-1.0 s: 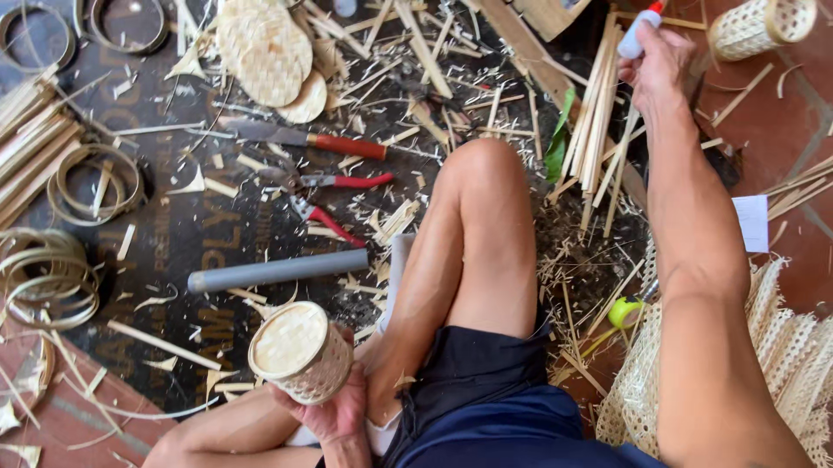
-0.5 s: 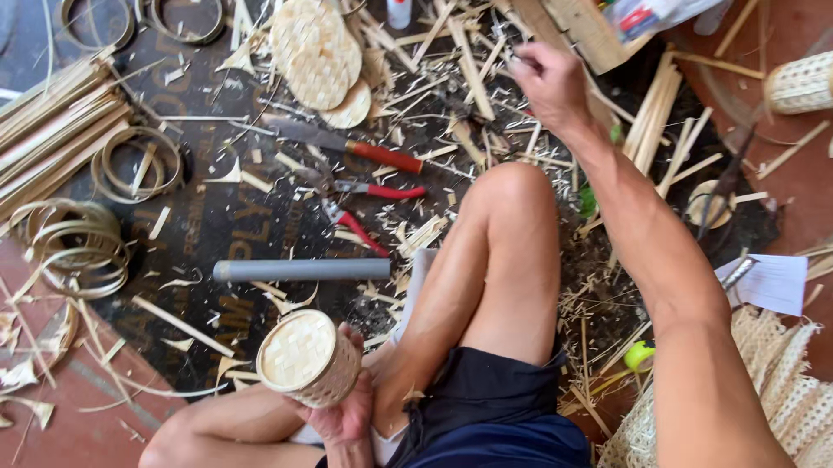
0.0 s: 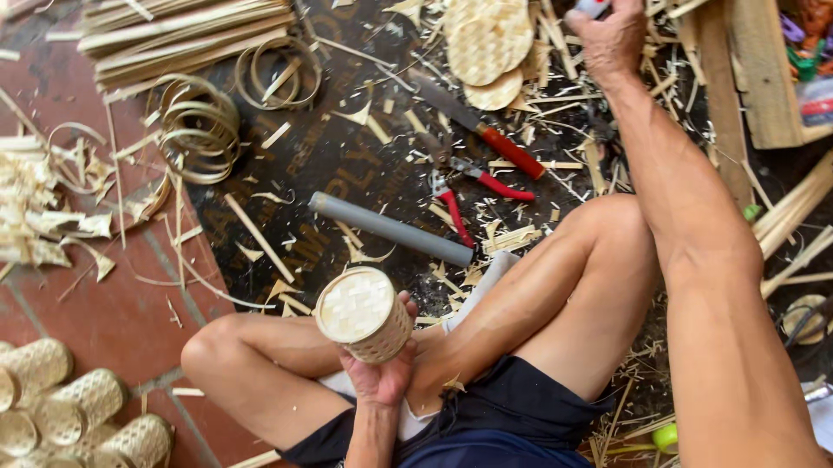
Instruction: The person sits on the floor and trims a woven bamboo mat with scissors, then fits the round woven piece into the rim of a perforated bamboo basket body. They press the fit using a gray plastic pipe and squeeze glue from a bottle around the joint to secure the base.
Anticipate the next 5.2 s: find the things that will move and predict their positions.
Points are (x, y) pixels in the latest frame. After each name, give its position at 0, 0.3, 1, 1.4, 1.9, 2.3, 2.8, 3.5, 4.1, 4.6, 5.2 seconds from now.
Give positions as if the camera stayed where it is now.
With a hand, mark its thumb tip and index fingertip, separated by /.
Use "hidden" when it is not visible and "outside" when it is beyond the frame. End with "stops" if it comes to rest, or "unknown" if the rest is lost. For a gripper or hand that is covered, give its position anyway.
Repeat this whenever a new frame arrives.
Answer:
perforated woven bamboo basket: (364, 315) (389, 303) (429, 357) (433, 372) (464, 395) (387, 404) (300, 436) (323, 400) (348, 420) (369, 382) (339, 381)
glue bottle with red nozzle: (572, 47) (564, 60) (487, 309) (492, 339) (493, 381) (466, 430) (512, 418) (500, 360) (482, 376) (484, 364) (441, 311)
left hand: (332, 335)/(382, 292) (339, 328)/(401, 280) (366, 358)/(423, 338) (367, 359)/(431, 338) (398, 347)/(456, 353) (308, 401)/(379, 335) outside/(265, 345) outside/(282, 373) outside/(313, 376) (284, 438)/(366, 352) (306, 451)/(359, 342)

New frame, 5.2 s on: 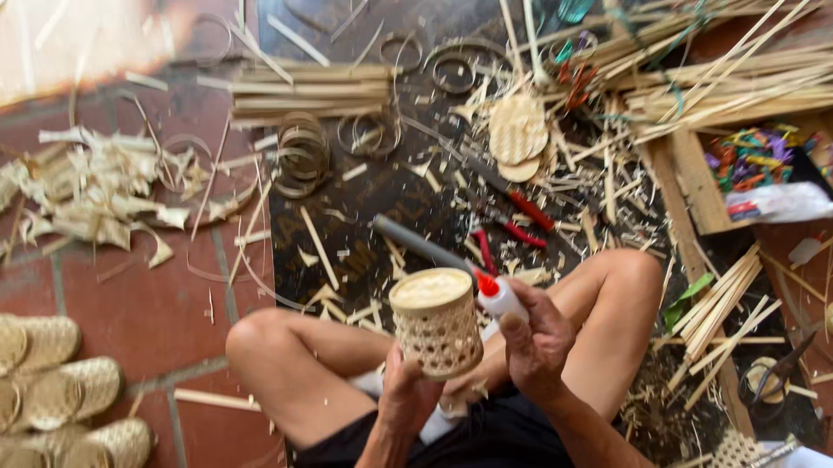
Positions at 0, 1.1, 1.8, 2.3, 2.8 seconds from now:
perforated woven bamboo basket: (436, 321) (442, 345) (440, 376) (469, 413) (467, 419)
glue bottle with red nozzle: (500, 299) (470, 286) (545, 354) (487, 375) (478, 373)
left hand: (418, 358)/(442, 306) (425, 387)/(406, 302) (353, 396)/(421, 334) (388, 423)/(439, 355) (389, 433)/(439, 356)
right hand: (513, 318)/(508, 283) (472, 296)/(474, 278) (557, 393)/(548, 336) (500, 396)/(482, 359) (496, 399)/(486, 367)

